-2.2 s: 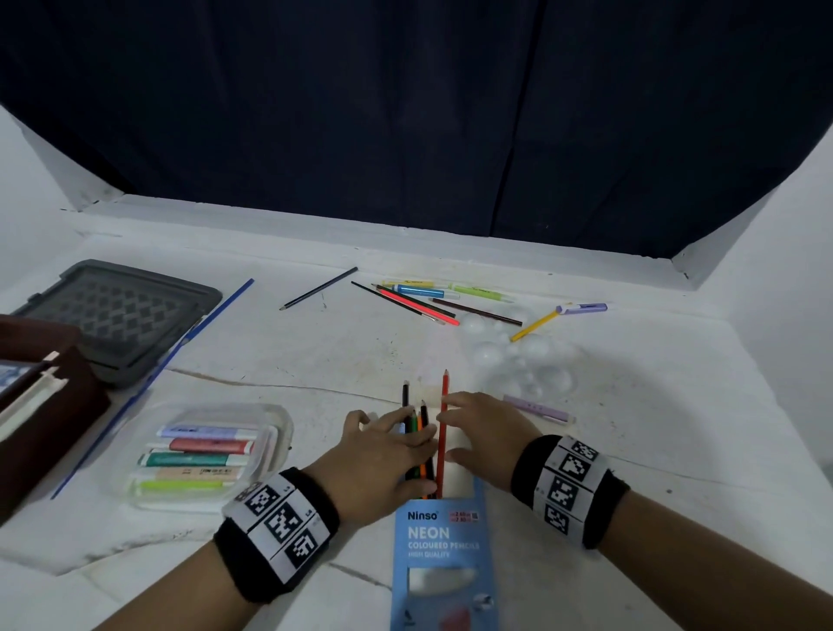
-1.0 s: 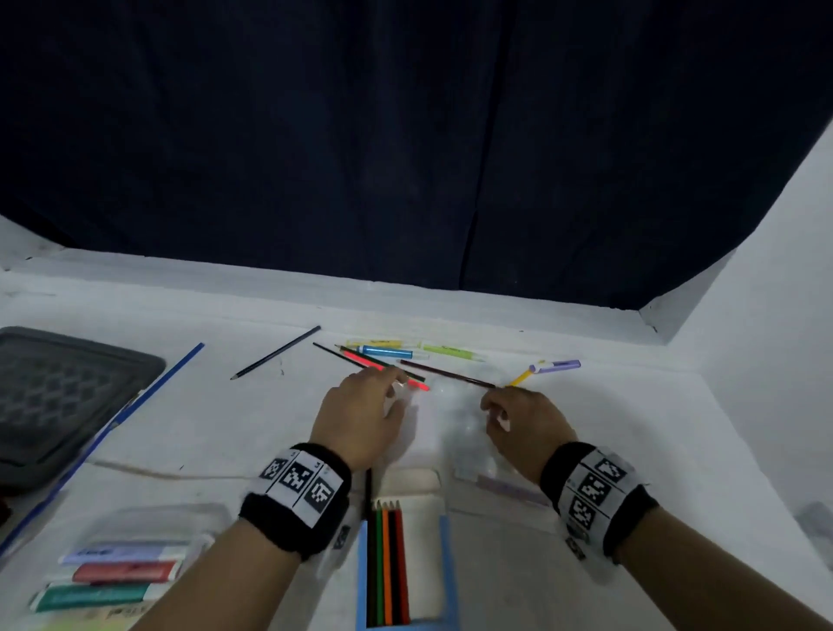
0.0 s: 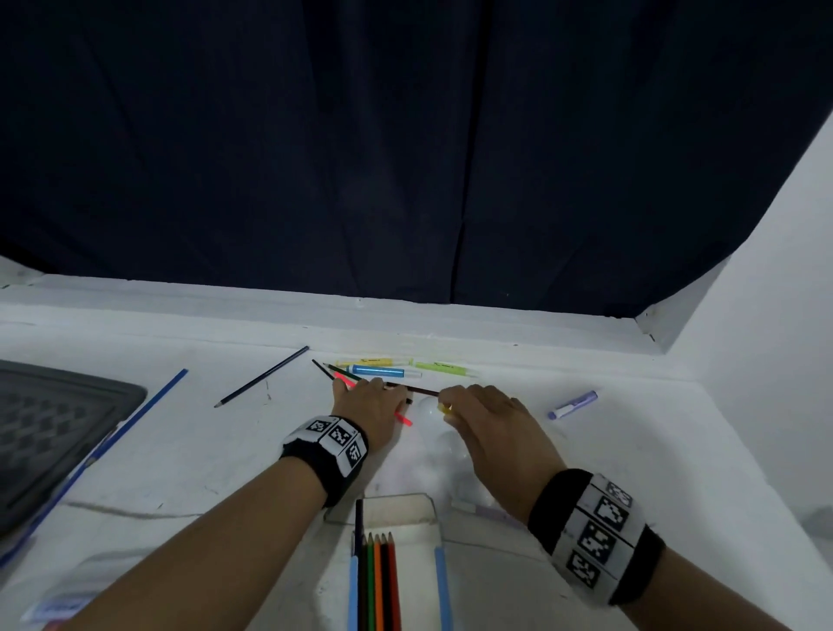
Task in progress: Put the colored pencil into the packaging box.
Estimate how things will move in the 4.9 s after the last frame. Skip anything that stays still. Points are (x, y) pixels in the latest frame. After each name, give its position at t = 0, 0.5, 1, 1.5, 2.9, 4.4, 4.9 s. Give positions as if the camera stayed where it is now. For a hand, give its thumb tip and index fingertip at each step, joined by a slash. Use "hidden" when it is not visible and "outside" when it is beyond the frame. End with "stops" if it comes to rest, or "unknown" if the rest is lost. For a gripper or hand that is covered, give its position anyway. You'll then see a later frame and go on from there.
neon pink pencil: (370, 397) (407, 409) (386, 496) (404, 555) (402, 578) stops
yellow pencil: (446, 409) (478, 529) (484, 452) (437, 500) (413, 558) (415, 572) (415, 572)
thin black paintbrush: (331, 377) (233, 502) stops
left hand: (399, 407)/(400, 405) (434, 409)/(436, 410) (414, 566)/(415, 561) (424, 630)/(415, 592) outside/(393, 575) (394, 417)/(384, 410) (383, 414)/(378, 396)
right hand: (451, 421)/(442, 408) (496, 452)/(471, 445) (469, 505)/(456, 530) (435, 563)/(444, 602) (420, 629)/(409, 617) (464, 405)/(456, 398) (471, 397)/(460, 398)

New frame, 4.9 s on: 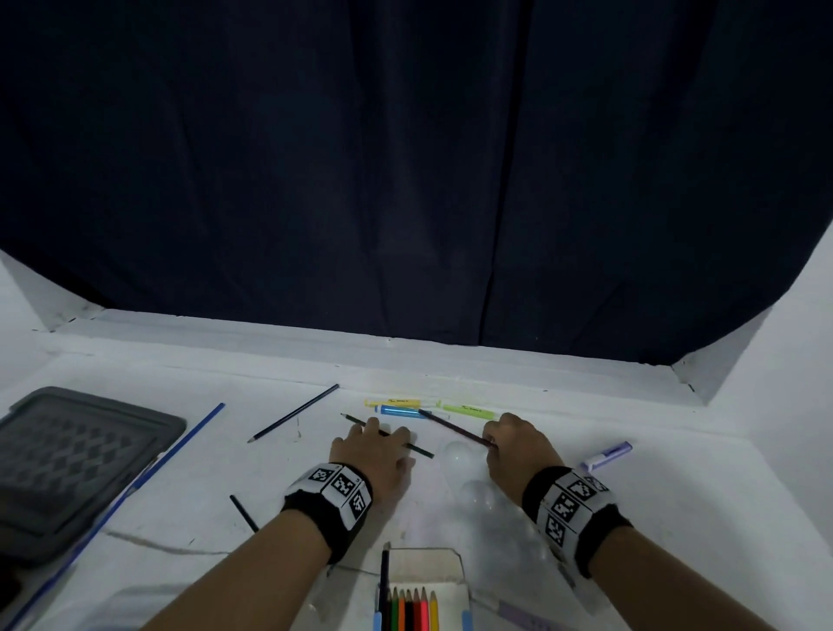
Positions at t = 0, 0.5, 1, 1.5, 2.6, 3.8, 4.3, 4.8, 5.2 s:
dark green pencil: (388, 436) (364, 458) (361, 460) (432, 571) outside stops
brown pencil: (458, 429) (483, 459) (485, 553) (479, 579) outside outside stops
blue pencil: (180, 444) (180, 444) (180, 444) (180, 444) (180, 444) (180, 444) (180, 444) (193, 428) (209, 418)
navy pencil: (294, 412) (294, 412) (294, 412) (294, 412) (294, 412) (294, 412) (294, 412) (294, 412) (311, 427)
left hand: (410, 457)/(405, 438) (378, 474)/(378, 458) (348, 505)/(361, 496) (456, 608)/(440, 576) outside outside (191, 410)/(193, 403) (186, 433)/(186, 429) (203, 421)/(204, 418)
right hand: (500, 444)/(488, 444) (490, 493)/(491, 492) (477, 579)/(482, 574) (471, 596)/(477, 599) outside/(441, 590) (410, 594)/(414, 611) (306, 434)/(300, 430) (302, 421)/(294, 407) (336, 442)/(327, 425)

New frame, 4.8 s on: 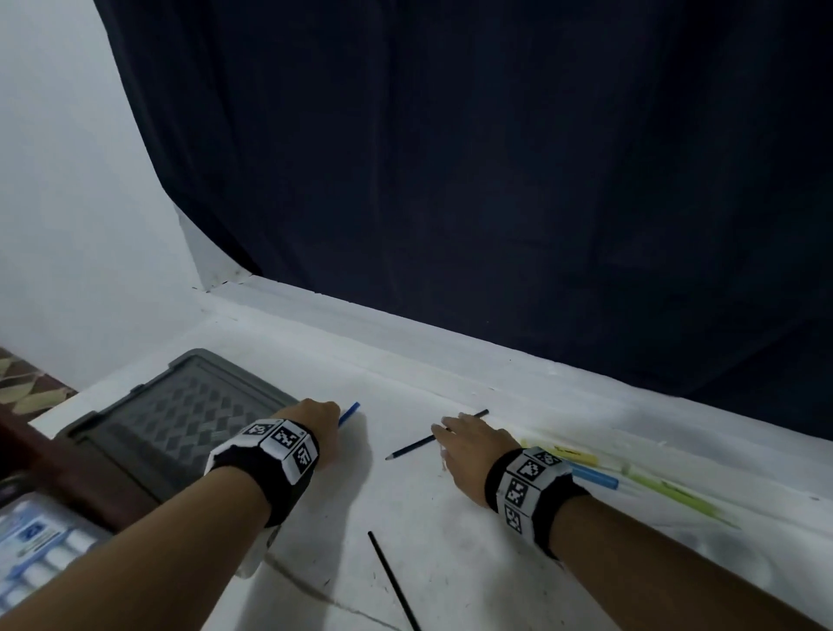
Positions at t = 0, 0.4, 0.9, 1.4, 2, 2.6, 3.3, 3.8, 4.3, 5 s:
blue pencil: (331, 431) (352, 427) (515, 598) outside outside outside outside outside outside outside
navy pencil: (437, 435) (466, 467) (695, 611) outside outside outside outside outside outside outside
left hand: (324, 436)/(323, 429) (346, 430)/(345, 425) (501, 592)/(482, 588) outside outside outside outside outside outside outside
right hand: (448, 450)/(437, 428) (497, 496)/(485, 469) (693, 609)/(697, 605) outside outside outside outside outside outside outside

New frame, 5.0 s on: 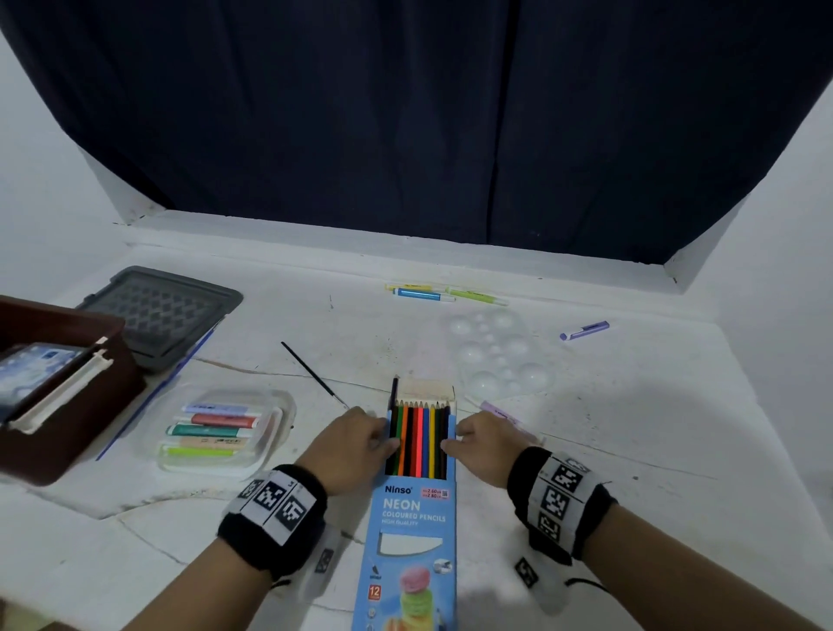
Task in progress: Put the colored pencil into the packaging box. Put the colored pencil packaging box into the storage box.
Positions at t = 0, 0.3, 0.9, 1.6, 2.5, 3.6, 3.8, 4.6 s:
neon pink pencil: (419, 441) (414, 425) (426, 338) (430, 373) (428, 471) (249, 410) (187, 386) outside
yellow pencil: (432, 441) (427, 425) (443, 338) (447, 371) (443, 471) (254, 393) (188, 368) outside
dark green pencil: (437, 442) (432, 425) (451, 338) (455, 370) hidden hidden hidden hidden
blue pencil: (426, 441) (420, 425) (435, 339) (439, 371) (436, 471) (248, 401) (183, 377) outside
navy pencil: (445, 442) (440, 425) (462, 337) (465, 369) hidden hidden hidden hidden
blue colored pencil box: (411, 518) (410, 504) (422, 418) (421, 425) (419, 479) (292, 421) (252, 398) (26, 410)
left hand: (398, 436)/(376, 450) (397, 401)/(388, 378) (379, 286)/(395, 282) (394, 330)/(379, 283) (398, 435)/(398, 408) (120, 396)/(144, 366) (49, 375)/(80, 345) outside
right hand: (443, 440)/(458, 447) (447, 422)/(449, 413) (467, 342)/(459, 326) (471, 357)/(461, 342) (441, 414)/(446, 411) (289, 414)/(275, 394) (238, 382)/(219, 363) outside

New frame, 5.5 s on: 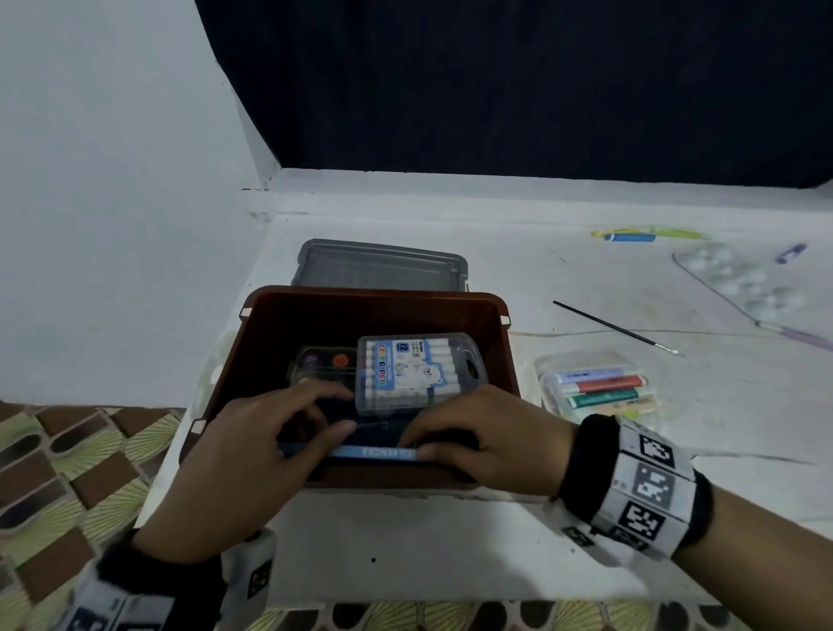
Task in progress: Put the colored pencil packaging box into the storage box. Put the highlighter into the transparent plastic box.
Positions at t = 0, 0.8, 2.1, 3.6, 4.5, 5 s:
blue colored pencil box: (371, 453) (290, 474) (290, 474) hidden hidden hidden
clear plastic box: (601, 393) (601, 393) (666, 394) (727, 395) stops
lilac highlighter: (800, 336) (800, 336) (800, 336) outside (790, 338) (770, 355)
blue highlighter: (633, 237) (633, 237) (633, 237) (648, 238) (772, 327) (777, 362)
left hand: (353, 427)/(356, 400) (574, 369)/(561, 366) (684, 363)/(660, 347) (635, 243)/(633, 237) (762, 325)/(746, 321) (770, 368)/(749, 371)
right hand: (415, 448)/(398, 440) (651, 360)/(638, 362) (730, 369)/(713, 356) outside (799, 337)/(783, 333) (788, 352)/(766, 354)

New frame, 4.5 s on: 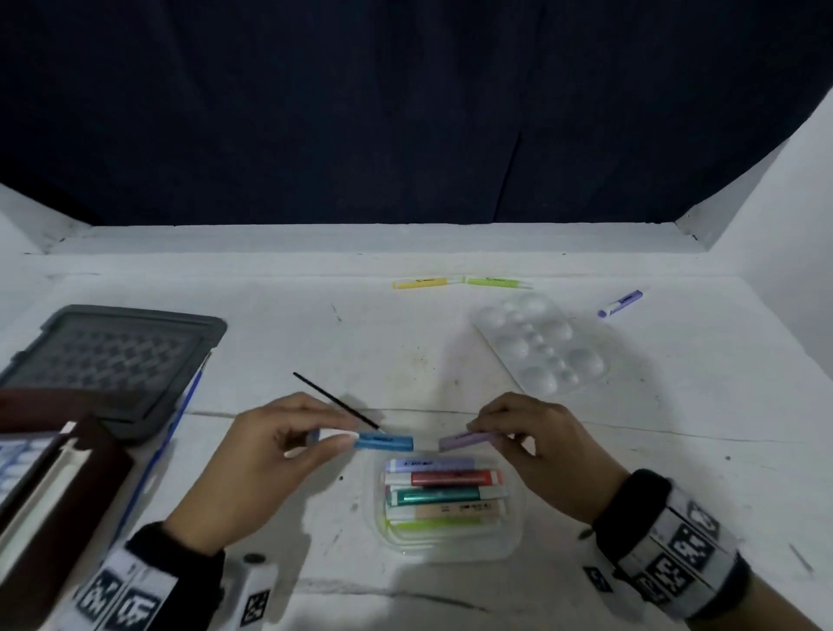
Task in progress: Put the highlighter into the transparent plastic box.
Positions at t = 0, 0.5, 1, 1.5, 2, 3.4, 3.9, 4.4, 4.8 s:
lilac highlighter: (479, 437) (450, 460) (444, 464) (437, 461) stops
blue highlighter: (370, 441) (432, 475) stops
yellow highlighter: (427, 282) (427, 282) (427, 282) (427, 282) (427, 282) (372, 421) (382, 516) (444, 505) (447, 503)
purple highlighter: (621, 303) (621, 303) (621, 303) (621, 303) (621, 303) (505, 428) (468, 470) (446, 487) (444, 485)
left hand: (354, 440)/(361, 428) (417, 484)/(417, 481) (421, 485)/(414, 478) (437, 350)/(426, 339) (423, 281)/(417, 262) (335, 466)/(354, 445) (368, 536)/(378, 518) (421, 516)/(415, 507) (427, 521)/(416, 503)
right hand: (493, 435)/(468, 431) (470, 456)/(453, 457) (465, 458)/(441, 459) (543, 360)/(525, 351) (604, 308)/(597, 289) (505, 396)/(506, 358) (501, 472)/(487, 455) (484, 499)/(479, 494) (480, 481)/(469, 482)

